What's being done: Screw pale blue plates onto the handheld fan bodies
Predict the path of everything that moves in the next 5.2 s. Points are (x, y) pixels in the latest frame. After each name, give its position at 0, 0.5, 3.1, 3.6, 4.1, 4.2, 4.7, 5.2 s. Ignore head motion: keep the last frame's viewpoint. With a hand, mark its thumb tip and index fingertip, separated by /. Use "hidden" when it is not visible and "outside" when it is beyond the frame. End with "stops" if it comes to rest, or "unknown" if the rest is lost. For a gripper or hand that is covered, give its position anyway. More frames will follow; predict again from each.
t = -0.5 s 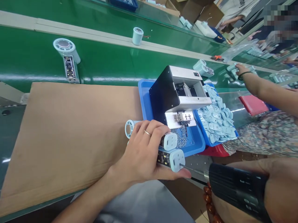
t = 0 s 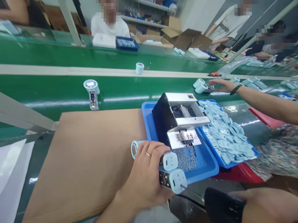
black electric screwdriver: hidden (266, 173) (186, 130) (220, 152) outside outside (273, 116) hidden
pair of pale blue fan bodies: (164, 168) (140, 119) (159, 84) stops
pale blue handheld fan body: (93, 95) (93, 95) hidden hidden (167, 166) (167, 165) (167, 168) (165, 168)
left hand: (178, 177)/(170, 151) (138, 124)/(135, 110) unknown

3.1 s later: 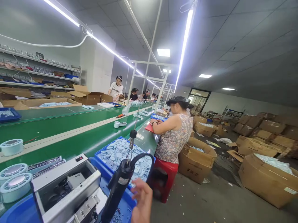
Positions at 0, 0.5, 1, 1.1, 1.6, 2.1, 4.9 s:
black electric screwdriver: (116, 191) (142, 193) (180, 197) (165, 164) (139, 147) hidden (132, 144)

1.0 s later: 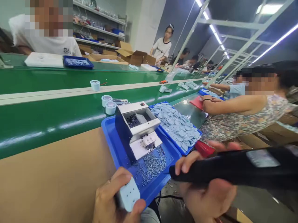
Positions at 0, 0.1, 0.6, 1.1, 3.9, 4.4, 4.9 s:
black electric screwdriver: (237, 168) (234, 135) (195, 108) hidden (189, 102) hidden hidden
pale blue handheld fan body: (127, 193) (124, 192) (127, 195) (125, 196) (127, 200) (127, 202) (125, 199)
left hand: (137, 199)/(128, 179) (139, 198)/(129, 178) (141, 202)/(129, 180) (143, 206)/(130, 182) (146, 208)/(139, 173) (146, 208)/(143, 173) (144, 206)/(135, 172)
right hand: (226, 174)/(231, 143) (234, 146)/(240, 124) (183, 124)/(176, 117) unknown

